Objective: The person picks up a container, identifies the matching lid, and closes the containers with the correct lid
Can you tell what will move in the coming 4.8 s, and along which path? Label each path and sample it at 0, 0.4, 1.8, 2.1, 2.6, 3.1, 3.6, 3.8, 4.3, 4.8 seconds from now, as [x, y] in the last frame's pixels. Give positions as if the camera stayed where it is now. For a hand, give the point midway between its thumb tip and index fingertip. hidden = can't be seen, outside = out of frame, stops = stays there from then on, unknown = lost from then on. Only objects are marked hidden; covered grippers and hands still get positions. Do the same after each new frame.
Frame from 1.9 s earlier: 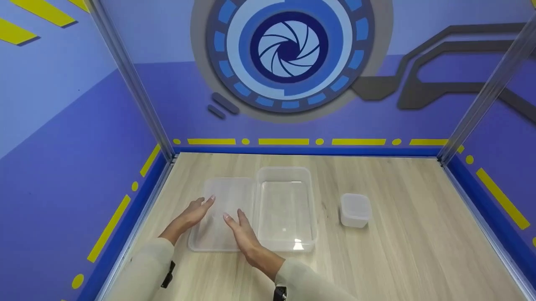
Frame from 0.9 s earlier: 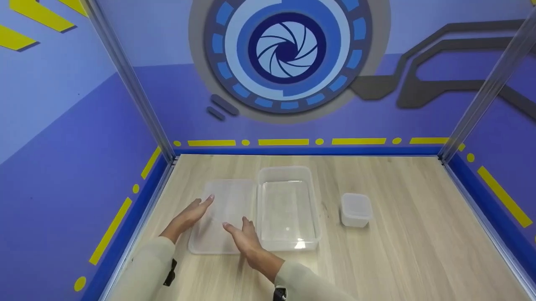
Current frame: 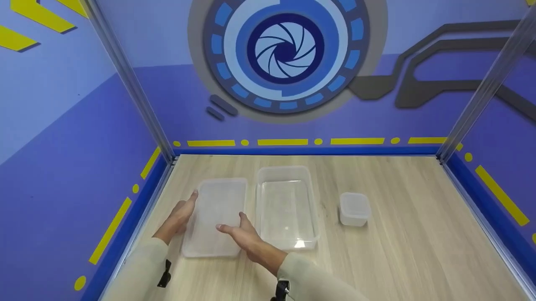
large translucent rectangular lid: [215, 217] [214, 213] [225, 187] [225, 186] [227, 181] [228, 173] [229, 170] [230, 168] [232, 162] [237, 159]
left hand: [196, 202] [192, 197] [204, 178] [204, 177] [204, 172] [202, 165] [202, 163] [202, 160] [201, 158] [206, 156]
right hand: [233, 221] [234, 216] [256, 190] [257, 190] [260, 187] [262, 182] [264, 178] [265, 176] [269, 173] [274, 171]

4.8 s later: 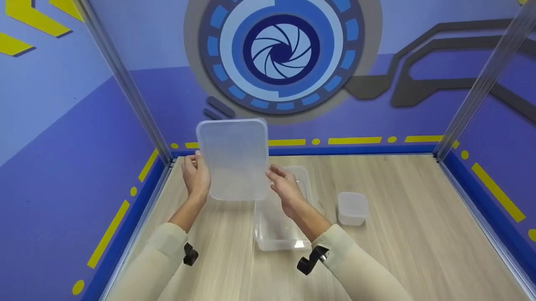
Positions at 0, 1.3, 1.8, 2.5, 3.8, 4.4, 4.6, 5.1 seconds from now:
large translucent rectangular lid: [234, 161] [242, 158] [251, 162] [259, 169] [277, 180] [284, 185] [283, 186] [284, 193]
left hand: [203, 158] [212, 161] [224, 164] [229, 169] [250, 179] [256, 185] [257, 187] [257, 193]
right hand: [272, 172] [287, 167] [293, 169] [298, 172] [311, 180] [316, 185] [316, 187] [316, 193]

